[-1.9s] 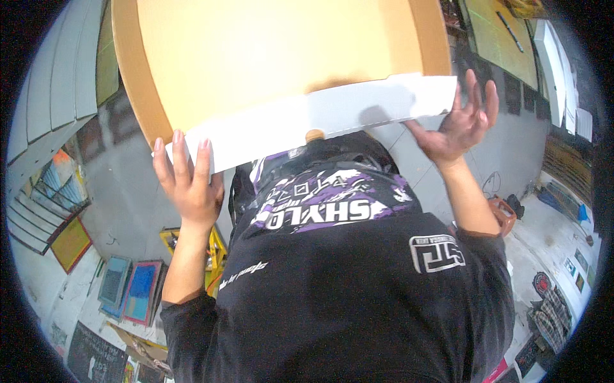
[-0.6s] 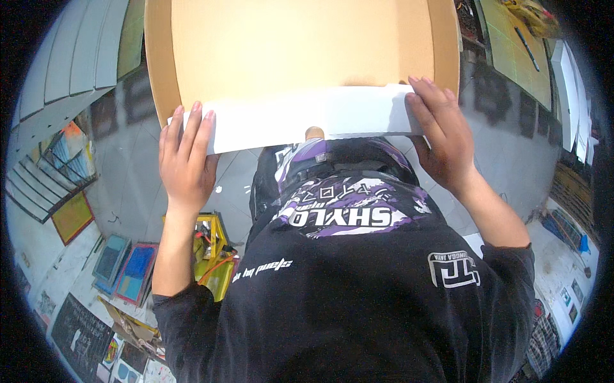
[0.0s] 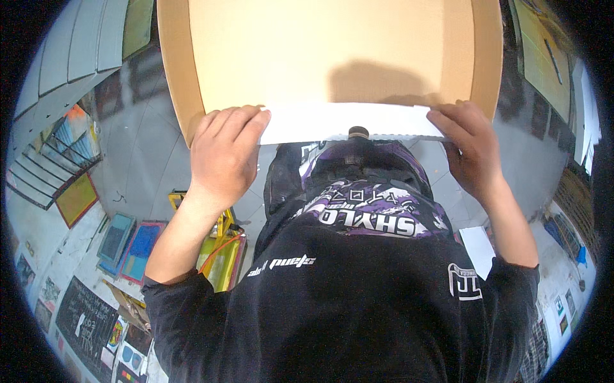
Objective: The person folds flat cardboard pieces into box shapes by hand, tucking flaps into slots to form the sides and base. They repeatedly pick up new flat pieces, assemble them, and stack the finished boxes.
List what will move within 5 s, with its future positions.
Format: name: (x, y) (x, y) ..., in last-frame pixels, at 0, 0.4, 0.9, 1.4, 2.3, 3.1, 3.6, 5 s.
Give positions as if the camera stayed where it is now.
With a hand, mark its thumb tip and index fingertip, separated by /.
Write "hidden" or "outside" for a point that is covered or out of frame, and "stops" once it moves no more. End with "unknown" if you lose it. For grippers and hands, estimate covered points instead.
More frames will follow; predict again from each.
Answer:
white folding cardboard box with brown interior: (328, 57) (330, 48) outside outside outside outside outside (371, 15)
left hand: (248, 138)/(267, 111) (244, 150)/(270, 121) (201, 123)/(193, 91) outside outside unknown
right hand: (450, 134)/(434, 116) (451, 149)/(431, 122) (466, 118)/(484, 92) outside unknown

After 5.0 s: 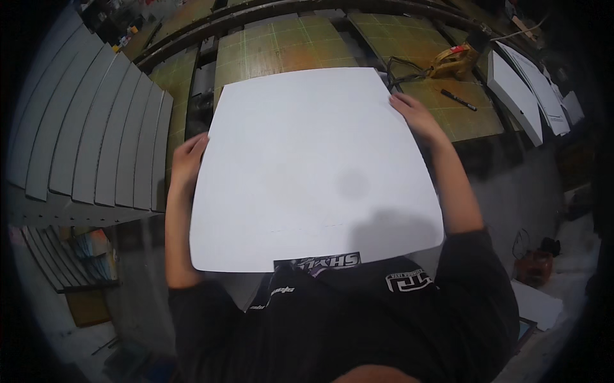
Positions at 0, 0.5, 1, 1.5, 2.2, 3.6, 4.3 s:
white folding cardboard box with brown interior: (309, 168) (313, 160) (305, 157) (292, 133) (285, 92) (289, 113) (438, 125)
left hand: (204, 134)/(207, 132) (195, 196)/(198, 183) (209, 194)/(199, 183) (233, 196)/(240, 166) (234, 158)/(202, 121) (225, 173)/(215, 165) (318, 187)/(324, 159)
right hand: (392, 93)/(392, 95) (409, 147)/(405, 137) (385, 142)/(391, 121) (392, 167)/(360, 147) (376, 127)/(372, 90) (368, 144)/(375, 127) (480, 227)/(496, 216)

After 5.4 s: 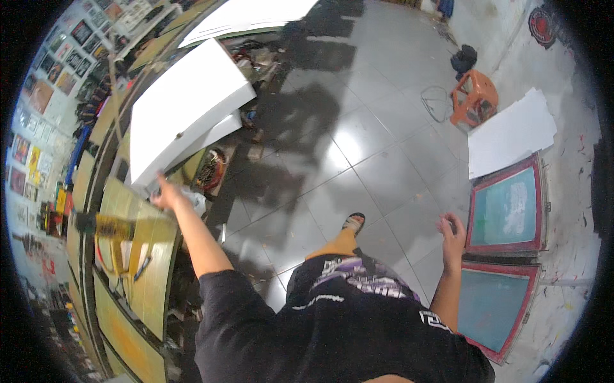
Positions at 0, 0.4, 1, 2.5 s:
white folding cardboard box with brown interior: (187, 105) (231, 56) stops
flat white and brown cardboard blank: (510, 133) (510, 133) (519, 126) (497, 220)
left hand: (160, 175)/(156, 191) (326, 129)/(325, 142) (453, 93)/(445, 99) (502, 167)/(494, 177)
right hand: (444, 221)/(447, 213) (473, 167)/(476, 166) (544, 144)/(551, 149) (352, 167)/(339, 172)

